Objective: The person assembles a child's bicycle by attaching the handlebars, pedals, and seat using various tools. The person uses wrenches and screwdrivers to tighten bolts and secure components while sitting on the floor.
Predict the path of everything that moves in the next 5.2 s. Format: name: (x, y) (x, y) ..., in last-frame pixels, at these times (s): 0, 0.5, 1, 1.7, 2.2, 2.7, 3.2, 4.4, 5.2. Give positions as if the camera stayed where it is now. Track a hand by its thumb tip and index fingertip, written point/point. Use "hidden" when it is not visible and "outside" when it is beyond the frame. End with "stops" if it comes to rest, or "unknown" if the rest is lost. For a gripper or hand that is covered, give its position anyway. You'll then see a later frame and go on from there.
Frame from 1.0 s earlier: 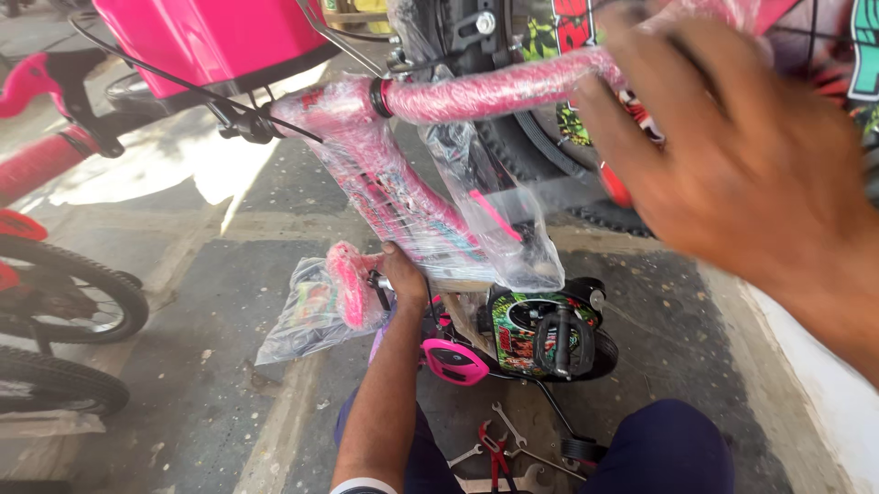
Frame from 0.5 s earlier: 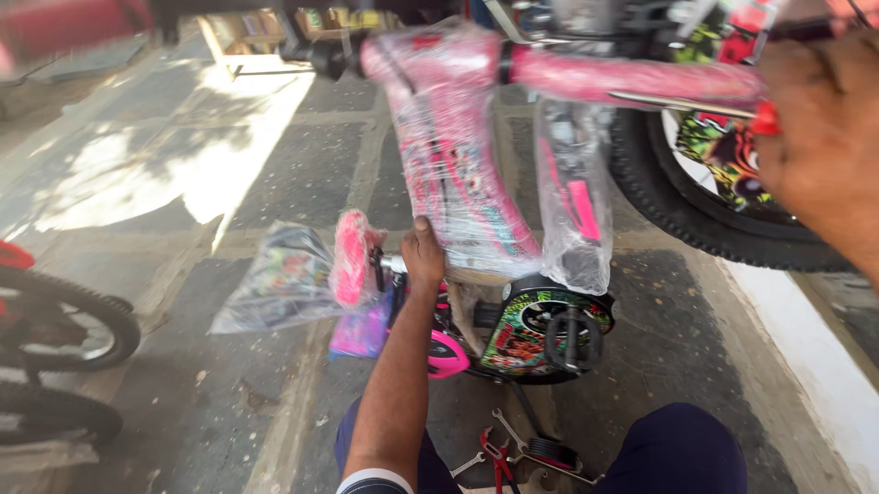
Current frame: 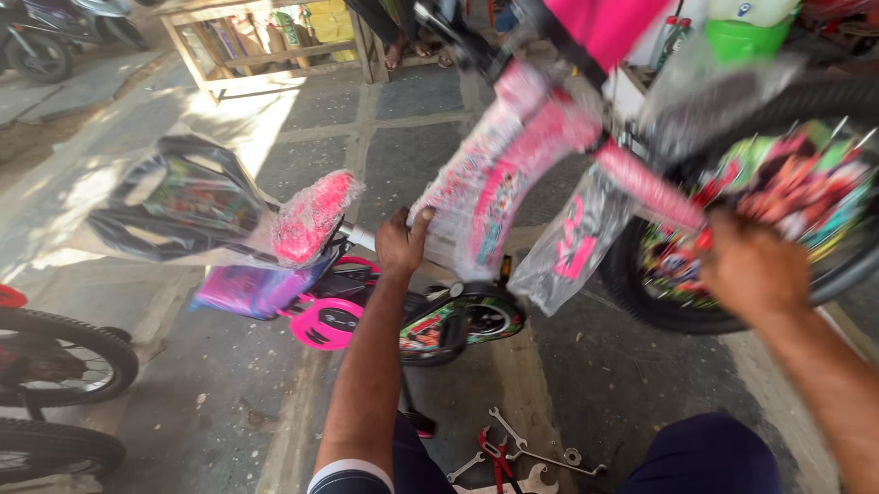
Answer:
pink child's bicycle: (453, 233) (467, 280) (479, 262) (479, 262) (487, 262) (483, 262) (483, 262) (459, 280) (436, 267)
red-handled screwdriver: (698, 237) (610, 330) (558, 379) (549, 379) (551, 381) (553, 385) (548, 380) (514, 413) (373, 421)
left hand: (431, 210)/(414, 222) (465, 273)/(431, 264) (542, 259)/(518, 233) (559, 209)/(548, 193) (577, 210)/(576, 199) (589, 222)/(561, 197) (553, 297)/(528, 253) (382, 209)/(350, 193) (400, 235)/(367, 187)
right hand: (704, 256)/(716, 228) (608, 344)/(618, 332) (553, 426)/(554, 418) (533, 426)/(538, 420) (533, 429)/(533, 421) (531, 432)/(531, 426) (536, 422)/(533, 408) (542, 447)/(531, 438) (424, 412)/(438, 398)

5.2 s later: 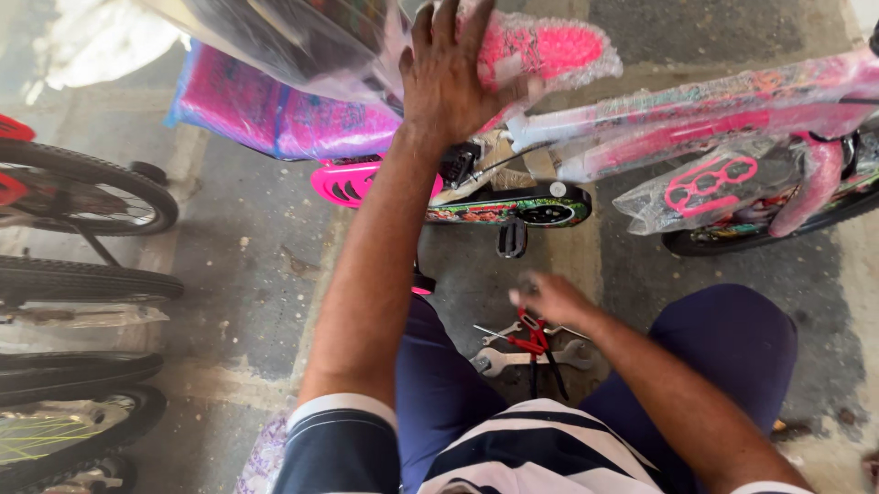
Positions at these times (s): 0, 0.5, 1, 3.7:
pink child's bicycle: (577, 144) (587, 146) (578, 132) (597, 163)
left hand: (533, 94)/(480, 5) (501, 114)/(499, 25) unknown
right hand: (518, 300)/(528, 282) (513, 238)/(511, 237) (566, 256)/(579, 258) (513, 275)/(518, 278)

